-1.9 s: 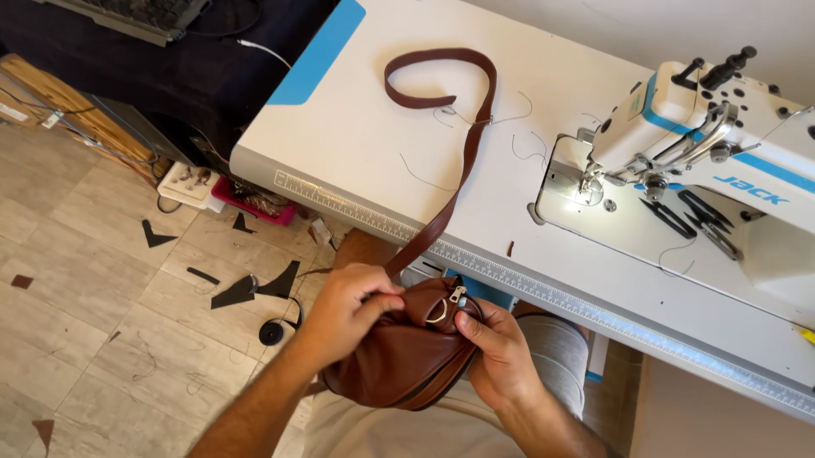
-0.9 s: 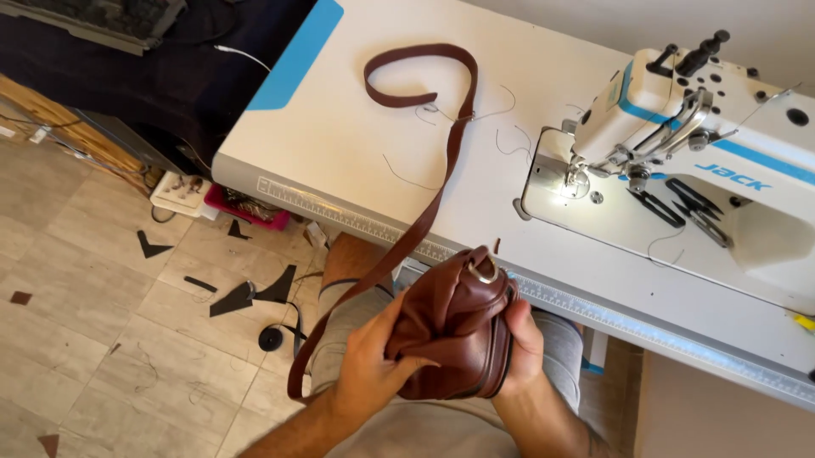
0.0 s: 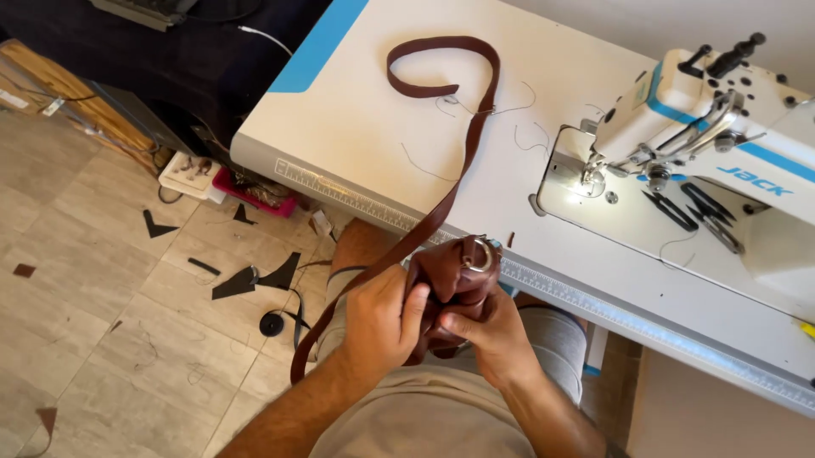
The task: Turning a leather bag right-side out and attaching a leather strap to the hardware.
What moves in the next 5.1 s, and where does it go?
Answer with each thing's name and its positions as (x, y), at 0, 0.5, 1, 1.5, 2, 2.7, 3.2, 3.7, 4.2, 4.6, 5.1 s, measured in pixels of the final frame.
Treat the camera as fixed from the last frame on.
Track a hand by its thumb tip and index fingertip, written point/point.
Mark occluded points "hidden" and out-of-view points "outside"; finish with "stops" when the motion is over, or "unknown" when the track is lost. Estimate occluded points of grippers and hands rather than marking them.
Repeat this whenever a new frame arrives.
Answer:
brown leather bag with strap: (448, 303) (438, 314) (452, 329) (461, 330) (465, 327) (475, 337) (472, 334) (513, 308) (478, 302) (473, 287) (477, 295)
left hand: (414, 284)/(409, 289) (394, 261)/(375, 287) (429, 293)/(403, 313) (444, 279)/(423, 303) (449, 261)/(434, 290) (471, 265)/(445, 296) (467, 261)/(453, 283) (467, 338)/(472, 292) (449, 263)/(435, 282) (431, 236)/(459, 252) (457, 259)/(462, 276)
right hand: (444, 323)/(446, 287) (466, 341)/(462, 301) (509, 358)/(461, 297) (487, 339)/(488, 296) (494, 345)/(488, 296) (513, 363)/(498, 300) (519, 350)/(501, 304) (517, 338)/(524, 280) (529, 323)/(498, 260) (459, 314)/(461, 276) (471, 321)/(478, 290)

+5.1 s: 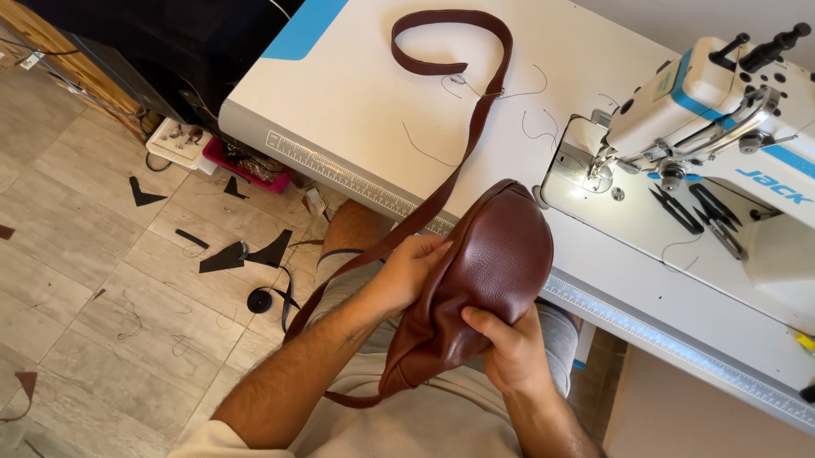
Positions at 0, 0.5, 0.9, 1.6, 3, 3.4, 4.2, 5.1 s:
brown leather bag with strap: (474, 282) (474, 289) (473, 281) (475, 292) (461, 281) (476, 281) (482, 298) (481, 290)
left hand: (455, 243)/(459, 262) (463, 238)/(456, 262) (453, 213)/(442, 242) (451, 211)/(433, 244) (465, 226)/(445, 253) (449, 230)/(428, 254) (457, 254)/(432, 271) (456, 272)/(516, 246)
right hand: (466, 309)/(475, 278) (478, 334)/(471, 287) (445, 349)/(448, 296) (464, 348)/(466, 300) (490, 342)/(470, 281) (473, 320)/(476, 281) (536, 331)/(513, 282) (545, 310)/(514, 296)

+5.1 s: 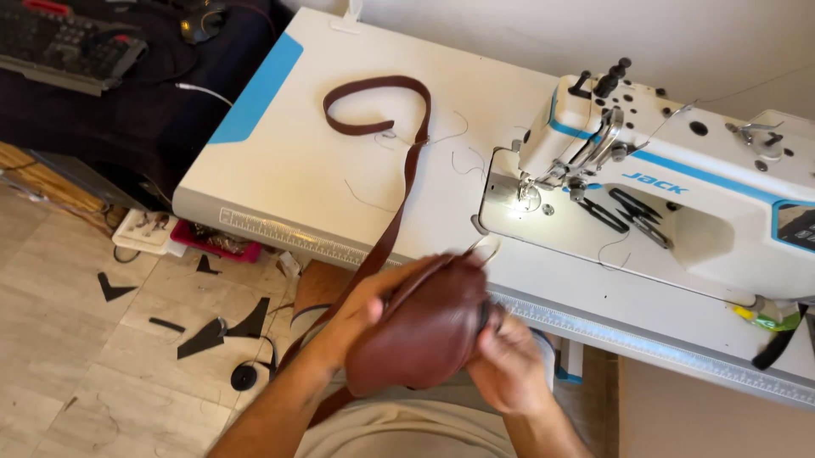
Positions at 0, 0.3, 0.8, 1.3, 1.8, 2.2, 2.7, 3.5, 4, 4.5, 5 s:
brown leather bag with strap: (423, 324) (414, 355) (414, 409) (413, 410) (408, 348) (464, 374) (508, 420) (399, 254) (408, 266) (416, 307) (405, 331)
left hand: (383, 311)/(447, 278) (416, 366)/(434, 316) (419, 414)/(419, 401) (404, 425)/(412, 421) (406, 364)/(397, 350) (421, 397)/(439, 373) outside/(415, 449) (320, 228)/(327, 203) (318, 235)/(333, 221) (331, 272)/(345, 271) (328, 283)/(341, 284)
right hand: (487, 332)/(461, 324) (459, 377)/(460, 375) (481, 429)/(511, 427) (488, 426)/(531, 440) (458, 410)/(464, 385) (500, 400)/(428, 404) (514, 453)/(424, 395) (332, 283)/(351, 245) (339, 301)/(355, 276) (370, 300)/(374, 290) (342, 365)/(344, 323)

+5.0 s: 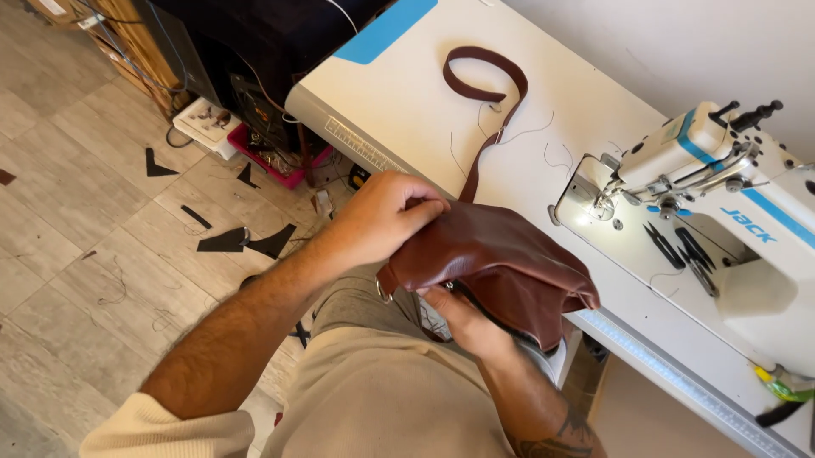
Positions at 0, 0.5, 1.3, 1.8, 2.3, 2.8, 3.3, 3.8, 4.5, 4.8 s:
brown leather bag with strap: (497, 267) (447, 277) (459, 272) (463, 269) (465, 301) (466, 304) (483, 295) (498, 302) (490, 298) (486, 296)
left hand: (446, 203)/(451, 209) (425, 223)/(428, 223) (389, 255)/(425, 235) (406, 283)/(439, 225) (416, 236)/(425, 275) (425, 222)/(424, 268) (439, 231)/(434, 271) (453, 243)/(446, 278) (445, 210)/(443, 256) (441, 210)/(438, 257)
right hand: (427, 279)/(440, 245) (422, 290)/(424, 270) (424, 323)/(438, 265) (429, 330)/(436, 264) (439, 354)/(438, 304) (450, 349)/(448, 334) (456, 354)/(459, 326) (462, 349)/(456, 288) (480, 312)/(463, 278) (470, 306)/(454, 271)

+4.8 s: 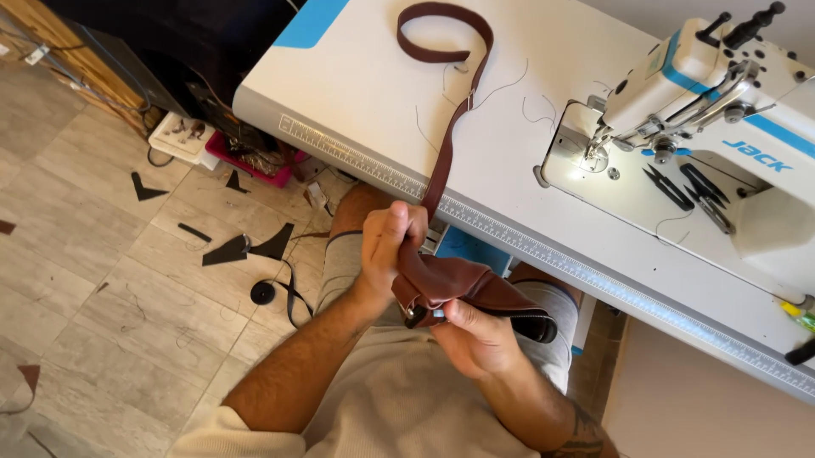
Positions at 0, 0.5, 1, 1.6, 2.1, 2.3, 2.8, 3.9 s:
brown leather bag with strap: (465, 290) (463, 288) (502, 291) (481, 285) (465, 298) stops
left hand: (398, 208)/(409, 255) (403, 228)/(423, 258) (460, 329)/(473, 290) (438, 309)/(457, 280) (397, 308)/(424, 292) (388, 296)/(422, 287) (377, 233)/(417, 265) (407, 224)/(424, 267)
right hand: (448, 303)/(431, 265) (460, 315)/(440, 267) (452, 316)/(454, 273) (446, 308)/(455, 266) (445, 326)/(426, 271) (448, 323)/(426, 273) (452, 322)/(435, 282) (465, 319)/(456, 288)

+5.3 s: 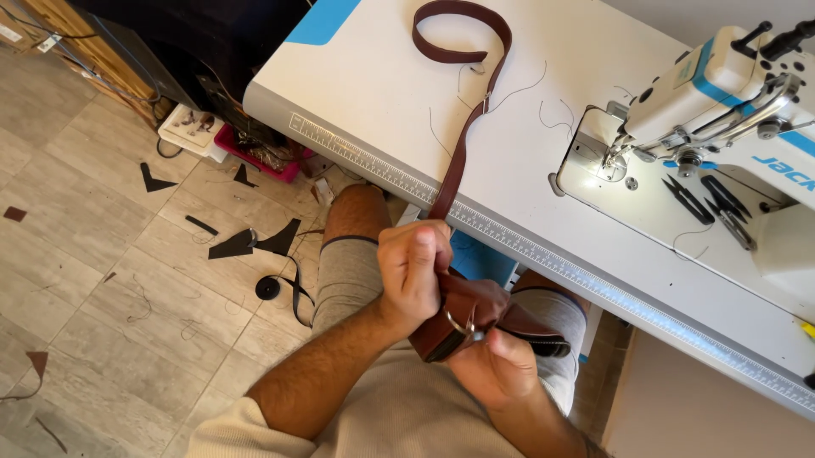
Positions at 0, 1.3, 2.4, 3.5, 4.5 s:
brown leather bag with strap: (478, 316) (486, 304) (530, 308) (523, 312) (502, 311)
left hand: (425, 229)/(440, 268) (464, 285)/(478, 265) (516, 315)/(527, 299) (508, 295)/(524, 281) (480, 287)/(483, 283)
right hand: (495, 330)/(468, 289) (504, 298)/(456, 276) (514, 311)/(505, 300) (513, 307)/(495, 281) (511, 313)/(485, 280)

